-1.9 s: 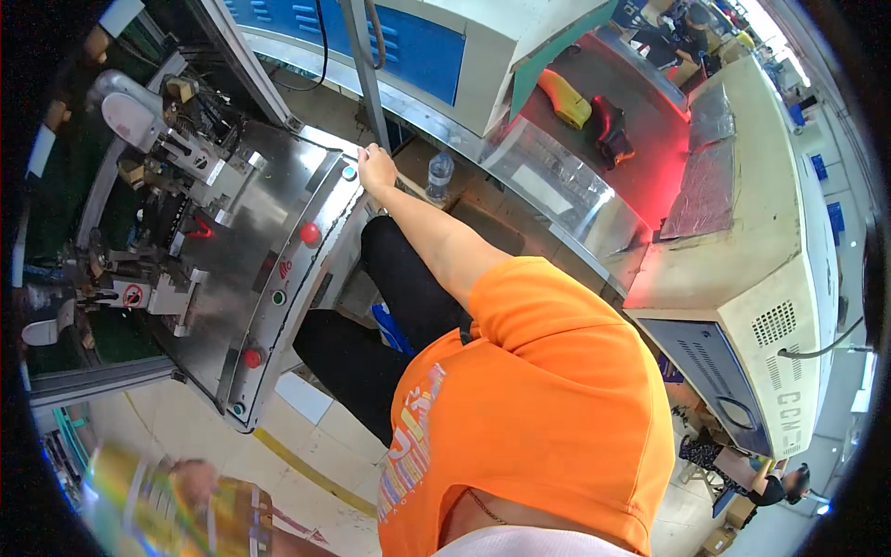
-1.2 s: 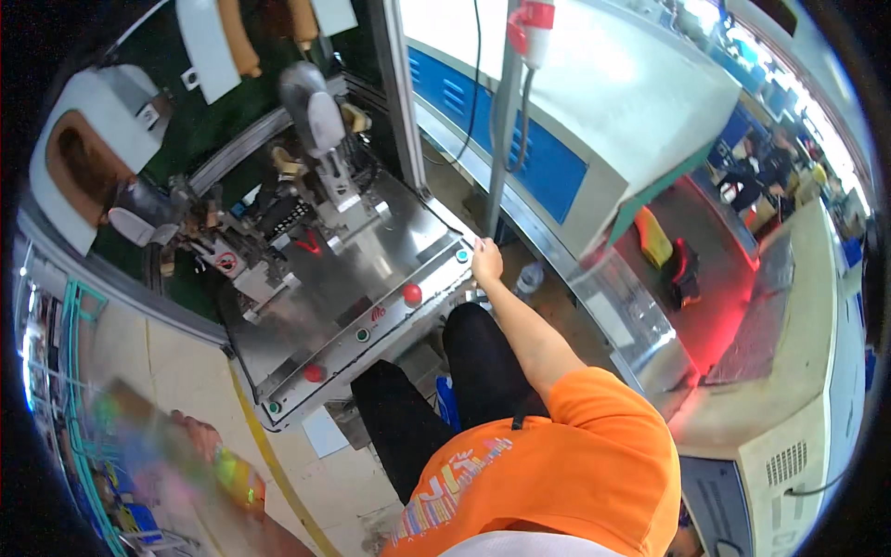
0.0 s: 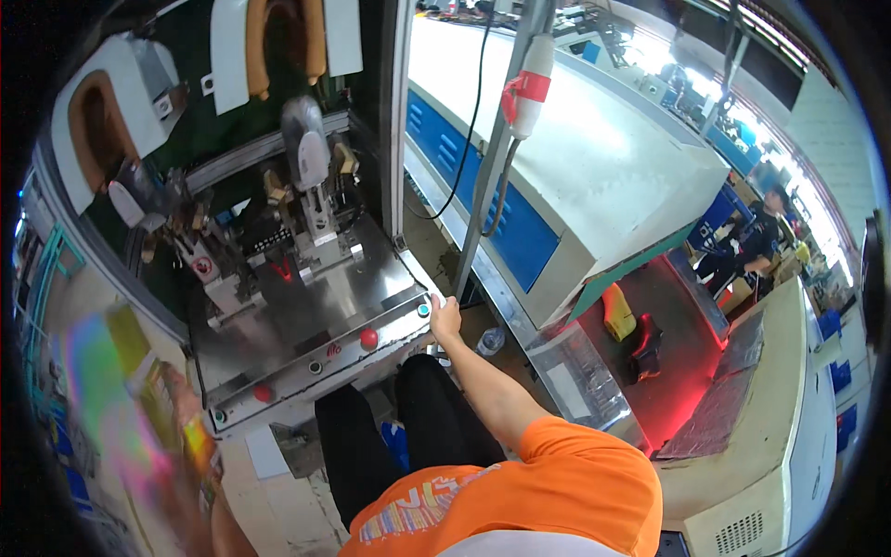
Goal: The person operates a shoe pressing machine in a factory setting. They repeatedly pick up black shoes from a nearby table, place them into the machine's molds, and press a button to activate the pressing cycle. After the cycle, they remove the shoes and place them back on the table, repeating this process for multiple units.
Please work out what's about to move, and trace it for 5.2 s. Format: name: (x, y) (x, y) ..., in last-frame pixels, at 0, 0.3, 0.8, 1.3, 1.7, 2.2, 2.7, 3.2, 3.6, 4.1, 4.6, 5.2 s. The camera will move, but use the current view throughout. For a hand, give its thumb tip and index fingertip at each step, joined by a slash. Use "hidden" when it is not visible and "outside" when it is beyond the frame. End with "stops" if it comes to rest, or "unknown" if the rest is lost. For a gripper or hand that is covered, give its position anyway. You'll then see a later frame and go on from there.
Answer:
holographic sheet with white back: (132, 418) (262, 430) (107, 445) (256, 459) (276, 434) (221, 450) (250, 403) (221, 317) (195, 315) (360, 309) (326, 428) (348, 374)
left hand: (208, 379)/(202, 372) (187, 386)/(193, 385) (197, 398)/(193, 380) (201, 442)/(207, 420) (230, 408)/(222, 400) (206, 411)/(195, 403) (188, 374)/(192, 359) (238, 318)/(258, 310) (211, 310)/(251, 299) (336, 324)/(339, 307) (325, 393)/(321, 362) (221, 345)/(210, 316)
right hand: (435, 296)/(446, 302) (433, 296)/(449, 301) (434, 291)/(449, 294) (432, 291)/(445, 294) (439, 289)/(451, 295) (435, 289)/(447, 294) (436, 290)/(448, 295) (427, 288)/(439, 291) (435, 286)/(448, 290) (429, 284)/(446, 286) (319, 358)/(290, 301) (330, 320)/(340, 318)

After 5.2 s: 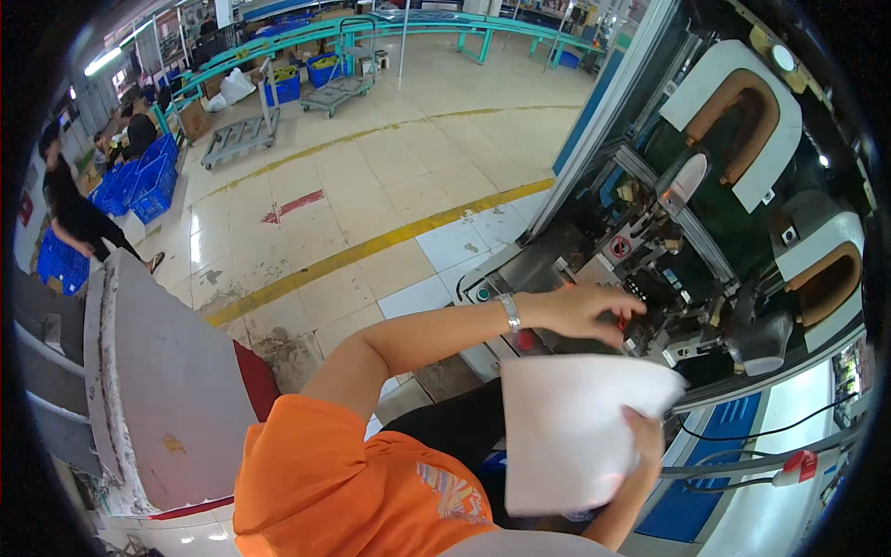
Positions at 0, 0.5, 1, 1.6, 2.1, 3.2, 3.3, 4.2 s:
holographic sheet with white back: (578, 429) (629, 455) (612, 460) (688, 439) (584, 441) (690, 414) (553, 377) (690, 419)
left hand: (621, 334)/(640, 315) (492, 278)/(480, 270) (489, 273)/(479, 269) (484, 273)/(476, 270) stops
right hand: (627, 405)/(625, 409) (618, 452)/(620, 448) (604, 465)/(610, 460) (600, 459)/(603, 454) (604, 453)/(606, 446) (658, 372)/(665, 364) (606, 355)/(611, 342) (616, 365)/(618, 358)

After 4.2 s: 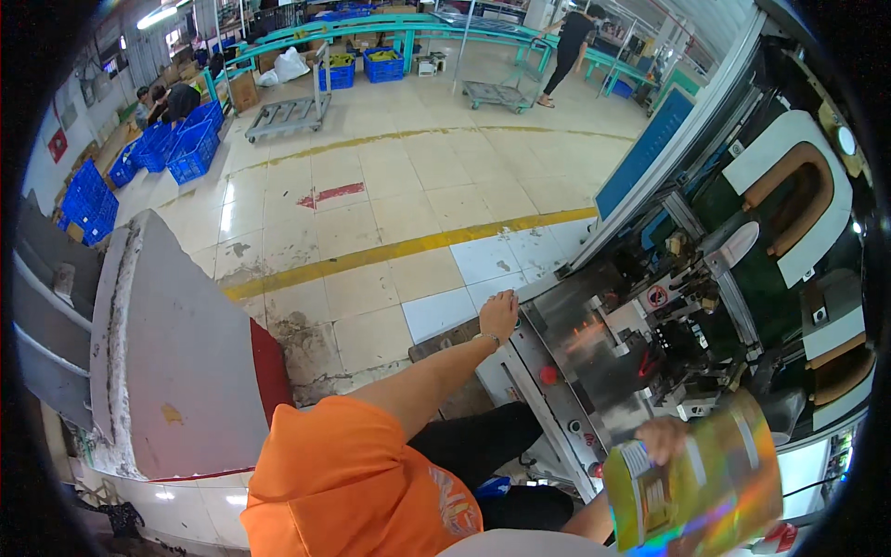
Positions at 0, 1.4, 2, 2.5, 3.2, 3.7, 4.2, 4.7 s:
holographic sheet with white back: (693, 476) (593, 432) (586, 448) (670, 520) (640, 492) (592, 457) (620, 428) (702, 506)
right hand: (634, 413)/(636, 406) (629, 447)/(632, 445) (624, 448)/(636, 440) (636, 456)/(644, 442) (654, 453)/(657, 441) (631, 446)/(639, 434) (658, 442)/(658, 437) (640, 432)/(647, 420)

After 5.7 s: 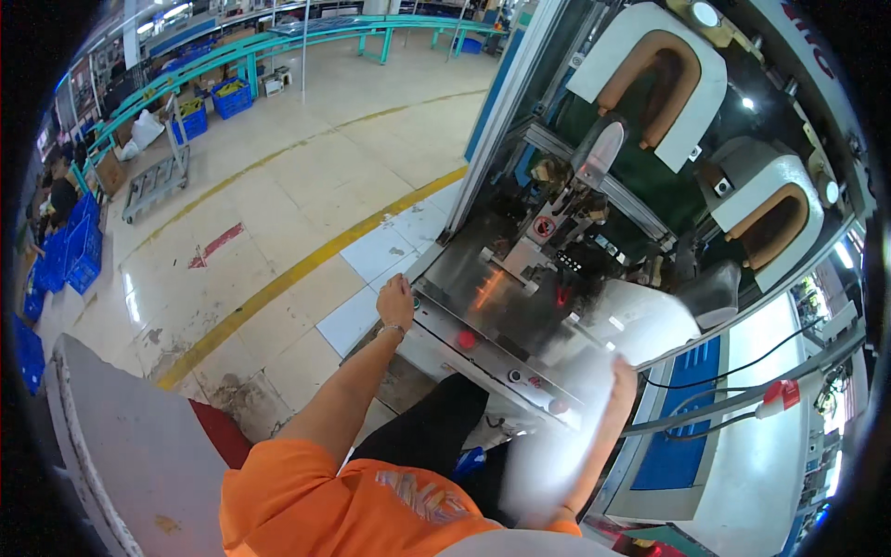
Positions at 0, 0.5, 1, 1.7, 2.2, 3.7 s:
holographic sheet with white back: (592, 390) (647, 392) (521, 369) (516, 391) (548, 392) (510, 367)
right hand: (593, 354)/(594, 342) (574, 356)/(574, 344) (564, 357)/(577, 348) (569, 374)/(574, 363) (592, 389)/(587, 381) (551, 359)/(556, 350)

